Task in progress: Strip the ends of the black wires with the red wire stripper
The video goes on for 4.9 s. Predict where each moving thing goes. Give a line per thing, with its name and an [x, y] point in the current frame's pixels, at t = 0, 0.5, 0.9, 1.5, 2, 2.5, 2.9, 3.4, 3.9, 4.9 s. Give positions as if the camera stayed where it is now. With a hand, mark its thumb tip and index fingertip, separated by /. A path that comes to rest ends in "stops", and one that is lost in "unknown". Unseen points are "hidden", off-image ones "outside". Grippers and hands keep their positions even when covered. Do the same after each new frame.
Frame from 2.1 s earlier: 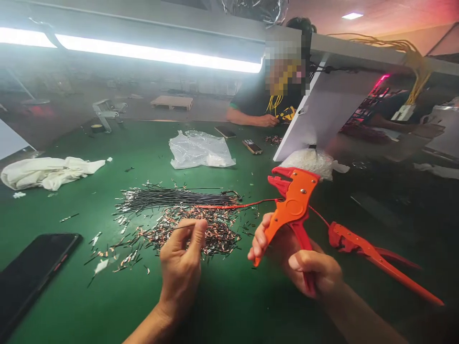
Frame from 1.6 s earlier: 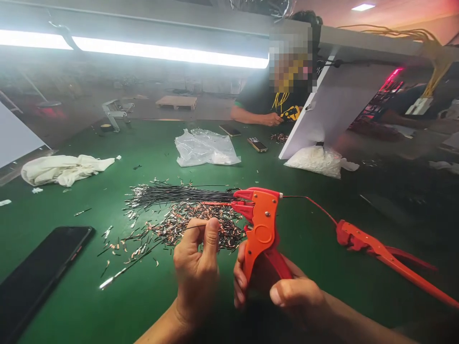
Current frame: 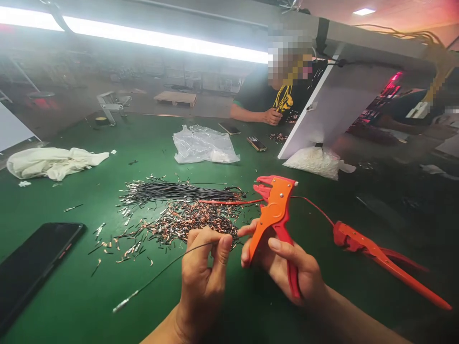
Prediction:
red wire stripper: [275, 212] [275, 221] [274, 220] [273, 221] [274, 239] [269, 242] [263, 253] [261, 260] [267, 256] [267, 245]
black wire with white tip: [177, 259] [186, 254] [186, 240] [189, 207] [179, 211] [174, 210] [169, 204] [174, 204] [178, 208] [215, 216]
left hand: [223, 241]/[228, 251] [229, 238]/[234, 246] [228, 234]/[231, 246] [213, 217]/[212, 227] [210, 215]/[208, 225] [201, 215]/[201, 222] [198, 211]/[200, 220] [202, 212]/[203, 226] [207, 216]/[207, 234] [215, 219]/[222, 227]
right hand: [270, 240]/[254, 231] [277, 258]/[251, 238] [274, 257]/[248, 235] [280, 263]/[242, 234] [288, 294]/[241, 270] [284, 296]/[240, 275] [279, 314]/[235, 285] [279, 325]/[241, 302] [272, 295]/[252, 303] [268, 282]/[263, 290]

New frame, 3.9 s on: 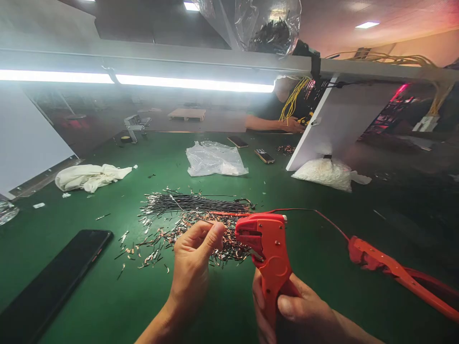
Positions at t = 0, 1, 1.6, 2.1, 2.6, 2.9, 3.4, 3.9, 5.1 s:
red wire stripper: [276, 266] [276, 256] [277, 258] [276, 255] [280, 259] [279, 254] [278, 256] [278, 256] [277, 261]
black wire with white tip: [195, 218] [227, 226] [229, 225] [229, 225] [230, 225] [231, 226] [230, 226] stops
left hand: [221, 226]/[220, 242] [227, 229]/[233, 236] [223, 228]/[229, 232] [223, 229]/[230, 231] [223, 228]/[228, 230] [224, 229]/[229, 230] [223, 229]/[231, 231] [223, 229]/[230, 231] [219, 227]/[227, 228]
right hand: [281, 303]/[263, 311] [278, 292]/[273, 299] [284, 294]/[265, 300] [280, 289]/[265, 297] [281, 291]/[272, 300] [284, 285]/[271, 299] [285, 288]/[267, 298] [283, 287]/[274, 295] [290, 304]/[262, 302]

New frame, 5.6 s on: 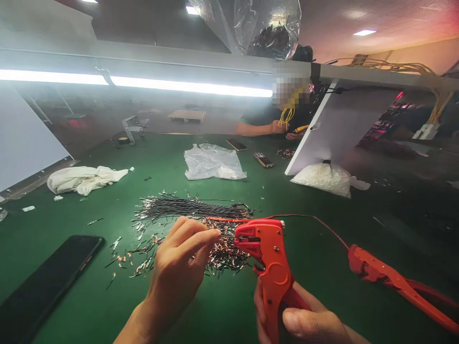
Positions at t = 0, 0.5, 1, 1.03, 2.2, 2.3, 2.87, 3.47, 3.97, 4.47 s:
red wire stripper: [277, 274] [279, 275] [273, 264] [273, 264] [270, 249] [270, 249] [259, 246] [264, 245] [274, 241] [283, 243]
black wire with white tip: [222, 233] [224, 234] [224, 233] [225, 233] hidden hidden hidden hidden hidden [218, 254]
left hand: [214, 236]/[222, 238] [215, 237]/[223, 239] [217, 237]/[223, 238] [218, 237]/[223, 238] [242, 263]/[244, 267] [243, 263]/[244, 266] [243, 265]/[241, 272] [243, 267]/[242, 274] [236, 264]/[237, 270] [243, 251]/[244, 260]
right hand: [288, 320]/[263, 320] [284, 316]/[264, 320] [275, 299]/[271, 321] [275, 295]/[271, 317] [277, 282]/[255, 264] [275, 280]/[255, 266] [266, 275]/[247, 263] [268, 273]/[250, 268] [278, 268]/[257, 254] [290, 278]/[259, 255]

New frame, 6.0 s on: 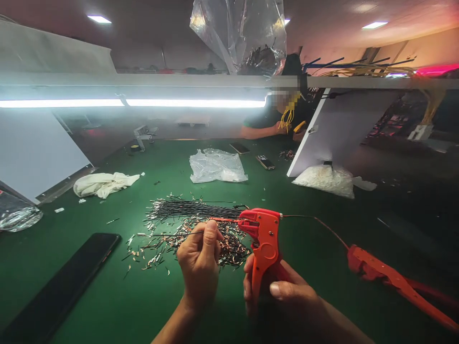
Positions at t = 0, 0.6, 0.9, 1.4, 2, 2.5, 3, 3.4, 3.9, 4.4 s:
red wire stripper: [267, 251] [264, 257] [268, 246] [267, 251] [267, 248] [274, 237] [265, 247] [263, 249] [260, 246] [268, 252]
black wire with white tip: [182, 234] [189, 245] [178, 279] [179, 234] [176, 238] [195, 260] [213, 255] [226, 265] [225, 246] [208, 234]
left hand: [212, 224]/[220, 245] [219, 230]/[226, 252] [219, 241]/[225, 259] [209, 227]/[217, 246] [211, 229]/[219, 247] [228, 240]/[234, 262] [241, 244]/[247, 271] [244, 250]/[247, 278] [241, 241]/[246, 261] [220, 226]/[224, 250]
right hand: [273, 291]/[248, 271] [269, 294]/[245, 276] [275, 282]/[251, 267] [277, 292]/[246, 272] [277, 285]/[249, 272] [279, 273]/[255, 257] [270, 281]/[250, 269] [261, 274]/[253, 279] [262, 266]/[252, 276] [275, 284]/[254, 282]

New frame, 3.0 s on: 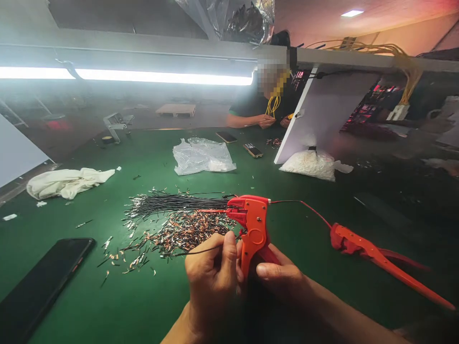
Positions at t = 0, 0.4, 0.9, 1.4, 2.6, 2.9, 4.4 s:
red wire stripper: [256, 236] [254, 238] [251, 235] [258, 241] [257, 255] [258, 255] [262, 250]
black wire with white tip: [199, 252] [215, 261] [213, 240] [194, 229] [200, 226] [201, 227] [207, 218]
left hand: [230, 236]/[238, 264] [234, 242]/[238, 271] [231, 232]/[237, 253] [206, 219]/[212, 245] [215, 222]/[207, 250] [214, 222]/[207, 251] [219, 214]/[211, 237]
right hand: [262, 271]/[241, 260] [252, 264]/[244, 270] [253, 256]/[243, 266] [267, 272]/[245, 273] [263, 296]/[248, 303] [263, 300]/[253, 306] [267, 277]/[252, 291]

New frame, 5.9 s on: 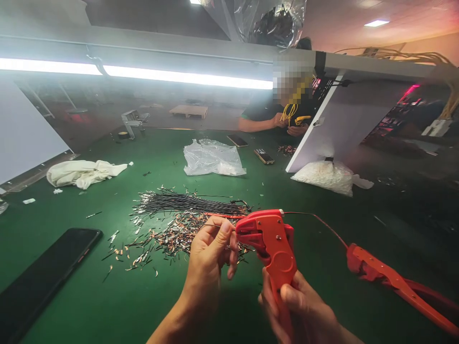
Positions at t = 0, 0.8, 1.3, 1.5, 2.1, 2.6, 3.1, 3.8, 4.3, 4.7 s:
red wire stripper: [280, 262] [276, 265] [284, 245] [284, 250] [279, 263] [277, 269] [272, 264] [277, 268] [281, 272] [266, 250]
black wire with white tip: [212, 226] [215, 227] [209, 221] [237, 227] [232, 231] [232, 235] [232, 226] [230, 227] [230, 228] [226, 221]
left hand: [234, 223]/[228, 236] [228, 224]/[220, 246] [220, 226]/[218, 240] [237, 234]/[243, 223] [230, 235]/[235, 243] [231, 236]/[234, 250] [226, 229]/[232, 233] [217, 226]/[230, 231] [221, 226]/[230, 230] [220, 224]/[225, 231]
right hand: [280, 285]/[269, 303] [277, 290]/[263, 297] [280, 263]/[277, 295] [282, 269]/[277, 297] [281, 288]/[270, 288] [280, 298]/[266, 305] [278, 293]/[254, 296] [284, 306]/[262, 309] [284, 304]/[269, 308] [266, 275]/[261, 298]

